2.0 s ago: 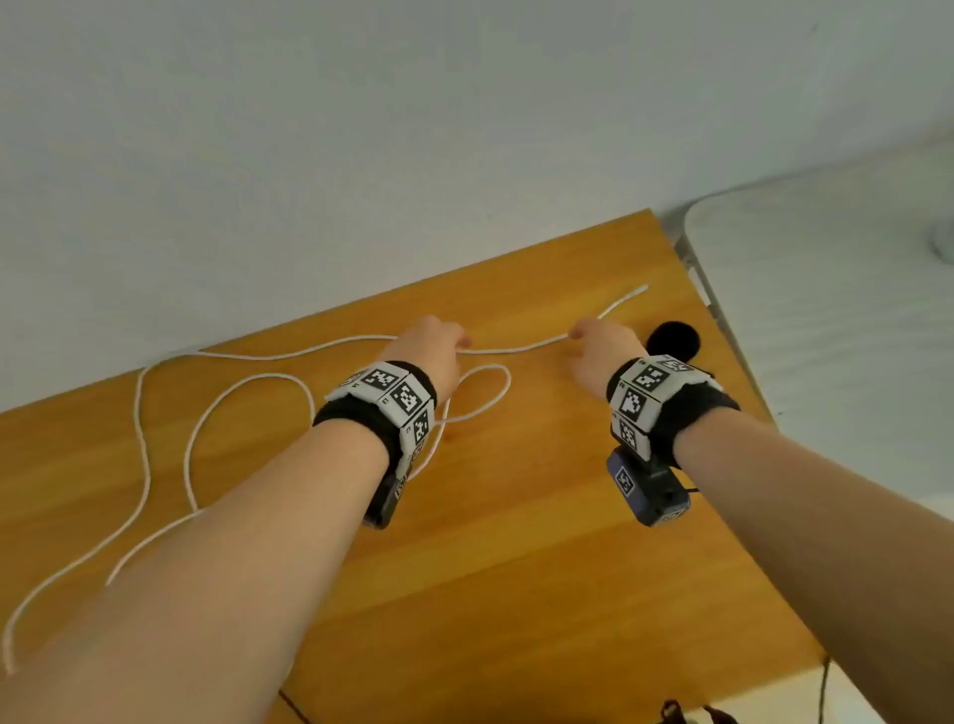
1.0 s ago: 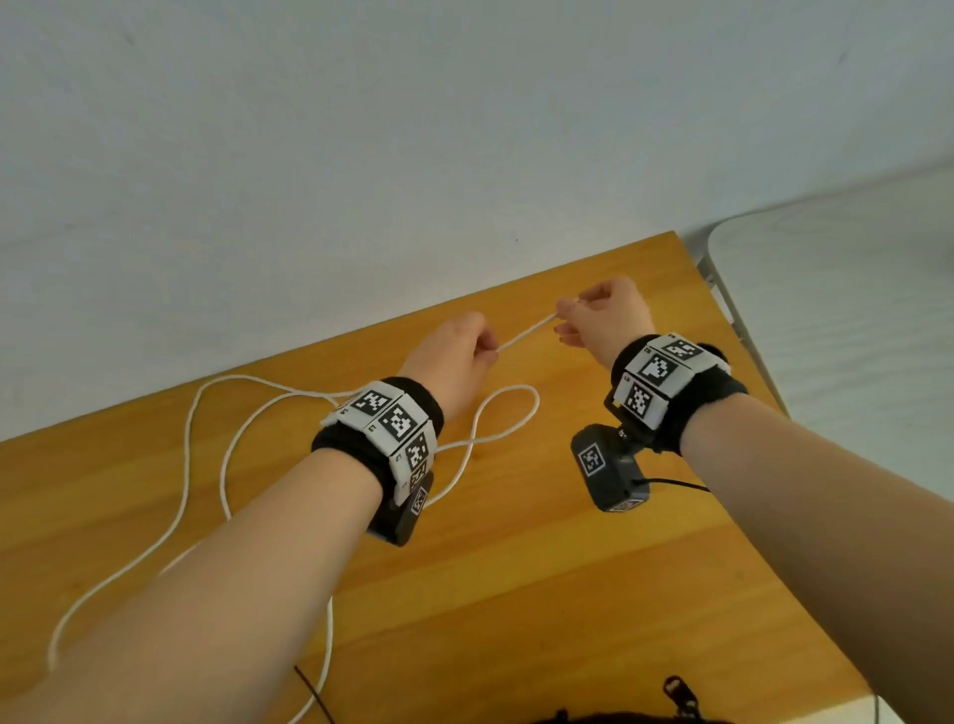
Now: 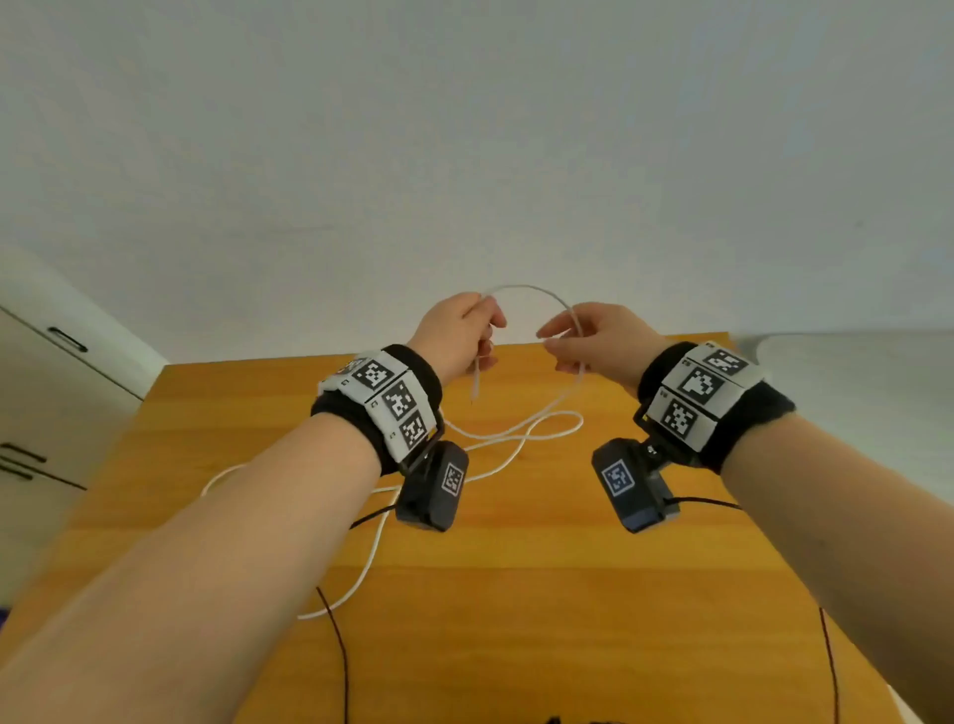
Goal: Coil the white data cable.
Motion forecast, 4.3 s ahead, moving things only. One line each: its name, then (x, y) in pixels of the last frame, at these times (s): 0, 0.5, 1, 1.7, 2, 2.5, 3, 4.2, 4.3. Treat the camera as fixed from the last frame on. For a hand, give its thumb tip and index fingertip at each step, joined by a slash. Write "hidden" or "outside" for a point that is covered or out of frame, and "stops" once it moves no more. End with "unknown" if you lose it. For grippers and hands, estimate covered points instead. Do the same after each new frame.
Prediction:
white data cable: (507, 433) (459, 439) (406, 467) (384, 490) (388, 488) (384, 474) (388, 440) (387, 390) (373, 393)
left hand: (487, 298)/(502, 324) (414, 289)/(431, 310) (369, 271)/(381, 246) (376, 303)/(389, 263) (396, 337)/(416, 309) (386, 331)/(410, 374) (386, 336)/(393, 384) (305, 288)/(327, 296) (306, 287)/(337, 290)
right hand: (544, 339)/(539, 335) (526, 332)/(527, 334) (434, 424)/(414, 370) (394, 384)/(390, 378) (399, 351)/(403, 340) (433, 313)/(430, 341) (426, 310)/(417, 339) (418, 400)/(420, 404) (400, 412)/(401, 409)

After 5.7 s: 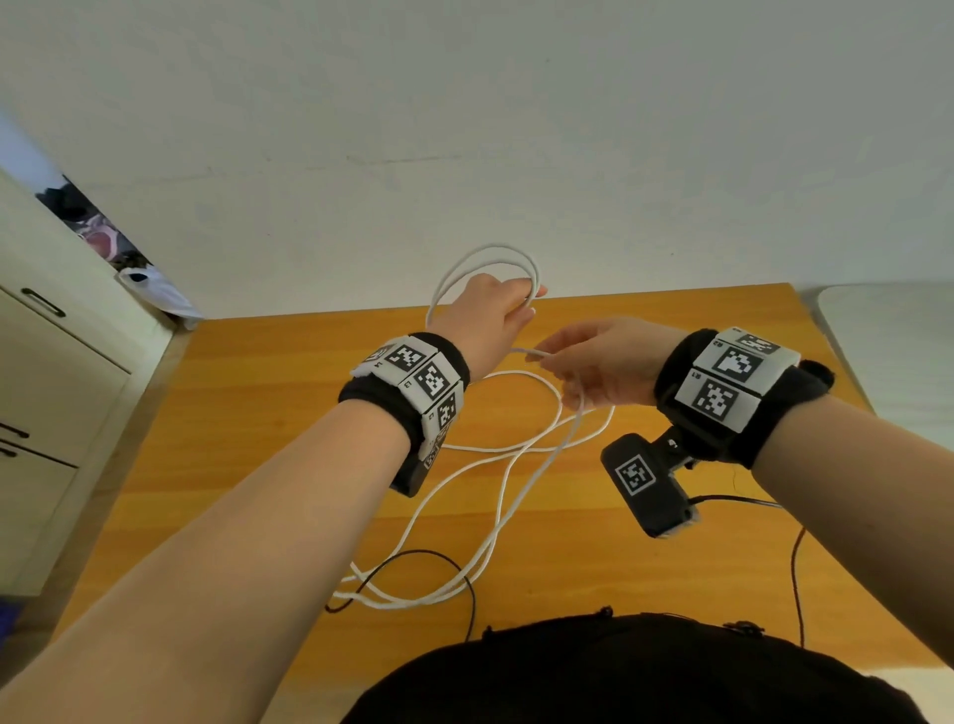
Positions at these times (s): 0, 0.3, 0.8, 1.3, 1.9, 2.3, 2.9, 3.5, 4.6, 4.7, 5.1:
white data cable: (529, 440) (538, 437) (546, 435) (531, 454) (543, 377) (544, 381) (551, 393) (553, 393) (561, 400) stops
left hand: (532, 302)/(542, 288) (531, 311)/(532, 314) (534, 319)/(534, 340) (503, 286)/(512, 323) (526, 231)/(580, 258) (462, 188)/(523, 188) (542, 256)/(552, 232) (556, 313)/(555, 274) (555, 306)/(583, 354) (549, 292)/(583, 340) (544, 295)/(557, 331)
right hand: (540, 374)/(530, 365) (560, 341)/(552, 319) (561, 349)/(567, 325) (584, 336)/(570, 338) (566, 316)/(549, 299) (548, 433)/(547, 437) (557, 371)/(546, 369) (552, 378)/(561, 357) (592, 339)/(564, 308) (571, 353)/(551, 323) (587, 320)/(585, 321)

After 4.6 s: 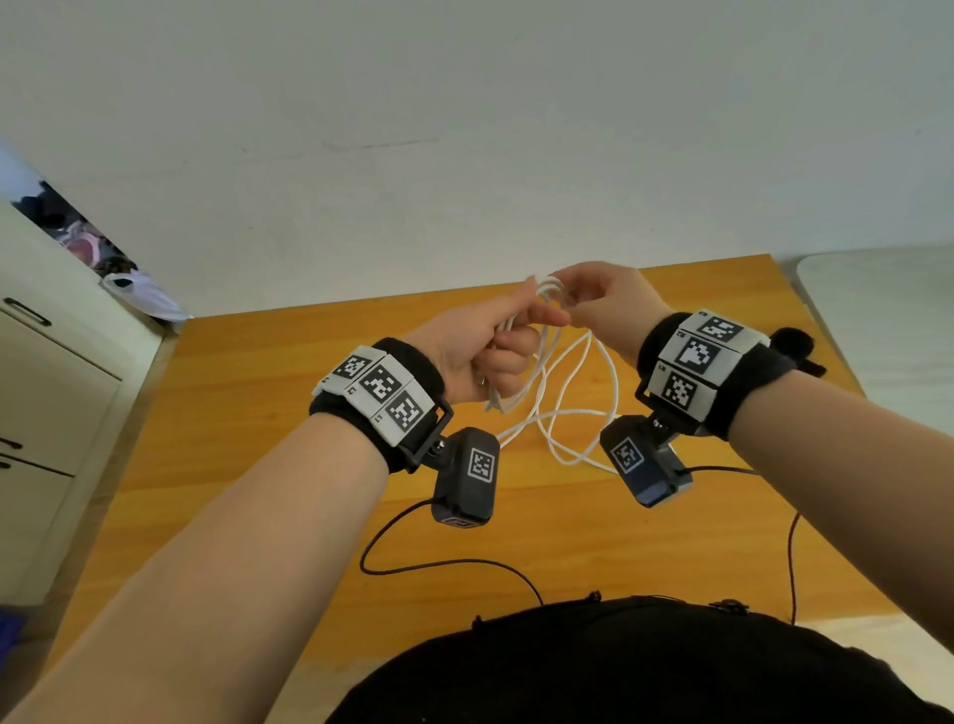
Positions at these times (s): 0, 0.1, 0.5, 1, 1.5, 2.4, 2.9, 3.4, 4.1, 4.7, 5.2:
white data cable: (544, 373) (543, 373) (547, 370) (546, 341) (527, 294) (539, 340) (548, 368) (546, 364) (568, 353) (584, 311) (559, 278)
left hand: (533, 280)/(562, 325) (526, 266)/(560, 311) (522, 270)/(536, 304) (475, 252)/(491, 280) (431, 233)/(456, 249) (515, 232)/(525, 249) (553, 267)/(551, 289) (520, 262)/(529, 290) (539, 263)/(554, 302) (498, 210)/(531, 236) (469, 186)/(509, 203)
right hand: (572, 313)/(544, 284) (552, 327)/(532, 299) (567, 294)/(565, 296) (571, 285)/(561, 308) (581, 337)/(578, 340) (563, 338)/(547, 307) (554, 326)/(582, 305) (595, 301)/(606, 315) (599, 273)/(589, 275) (625, 312)/(614, 315) (586, 321)/(580, 332)

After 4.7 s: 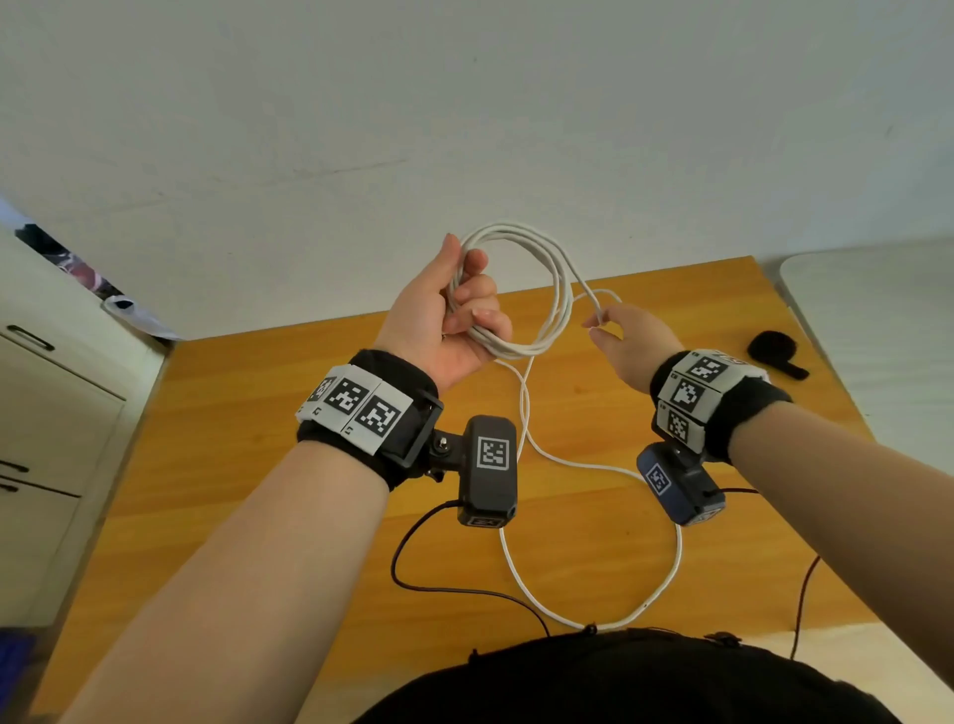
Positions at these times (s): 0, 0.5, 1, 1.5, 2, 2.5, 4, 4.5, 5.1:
white data cable: (549, 328) (521, 297) (496, 297) (494, 355) (491, 330) (504, 345) (531, 325) (481, 317) (442, 273)
left hand: (452, 235)/(483, 261) (423, 212)/(460, 229) (475, 222)/(493, 232) (475, 242)/(482, 251) (488, 298)/(497, 310) (493, 321)/(510, 338) (441, 244)/(479, 268) (386, 248)/(428, 257) (459, 275)/(475, 266)
right hand: (594, 326)/(586, 328) (553, 337)/(550, 347) (543, 339)/(512, 321) (559, 335)/(556, 337) (512, 313)/(518, 307) (569, 319)/(557, 332) (575, 312)/(553, 331) (525, 374)/(514, 390) (514, 377)/(490, 368)

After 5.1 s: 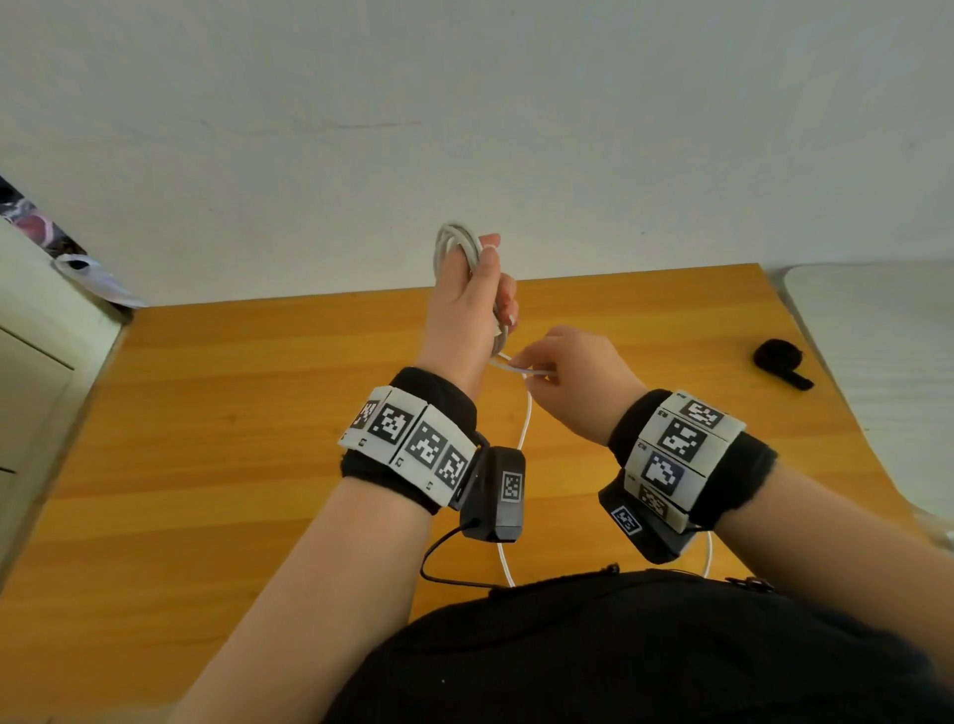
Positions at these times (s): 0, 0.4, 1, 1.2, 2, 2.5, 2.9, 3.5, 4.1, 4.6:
white data cable: (465, 246) (472, 250) (472, 279) (460, 272) (522, 309) (501, 332) (531, 343) (535, 347) (532, 347) (534, 333)
left hand: (487, 249)/(505, 241) (509, 270)/(509, 257) (529, 297)/(517, 314) (512, 284)/(507, 294) (523, 297)/(541, 308) (499, 282)/(530, 300) (532, 298)/(556, 334) (509, 280)/(529, 318) (490, 277)/(510, 309) (471, 273)/(492, 301)
right hand: (533, 368)/(506, 356) (532, 370)/(535, 349) (540, 354)/(554, 341) (533, 340)/(532, 359) (538, 313)/(553, 305) (542, 324)/(559, 339) (561, 287)/(561, 275) (562, 303)/(541, 296) (545, 314)/(545, 311) (577, 288)/(554, 311)

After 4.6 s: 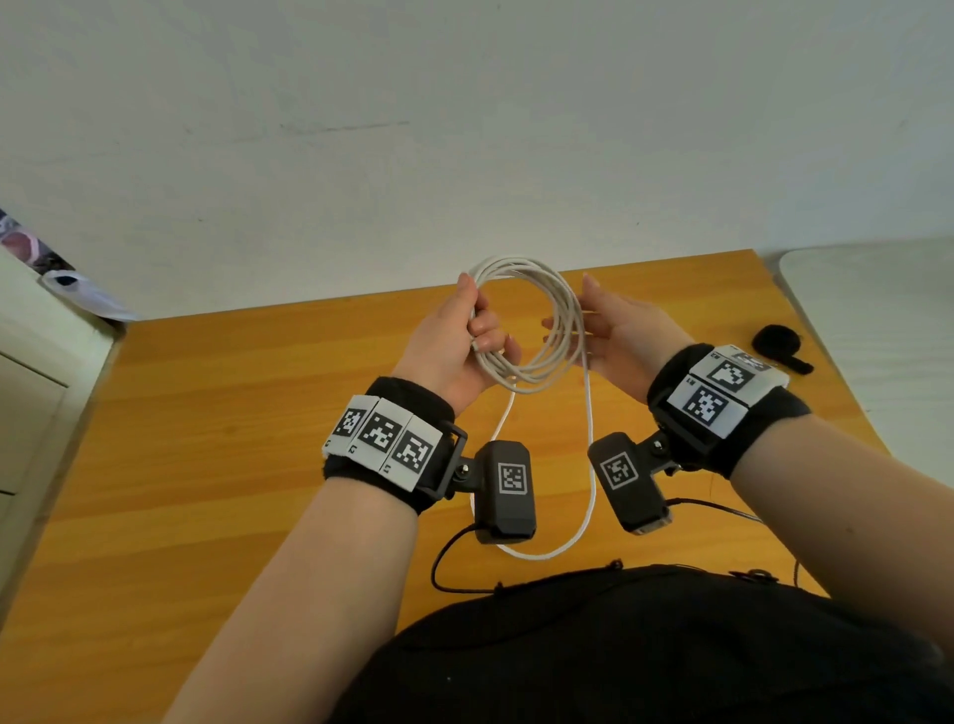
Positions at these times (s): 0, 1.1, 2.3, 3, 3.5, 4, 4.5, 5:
white data cable: (534, 331) (480, 269) (514, 322) (543, 359) (558, 365) (568, 333) (610, 302) (728, 269)
left hand: (467, 273)/(490, 301) (429, 225)/(456, 255) (500, 275)/(504, 308) (553, 323)/(545, 336) (549, 296)/(554, 327) (546, 259)/(557, 293) (601, 217)/(614, 250) (775, 168)/(770, 207)
right hand: (575, 283)/(552, 307) (512, 398)/(491, 343) (530, 357)/(538, 344) (549, 285)/(549, 292) (560, 266)/(555, 315) (592, 249)/(569, 283) (645, 197)/(613, 237) (773, 126)/(733, 179)

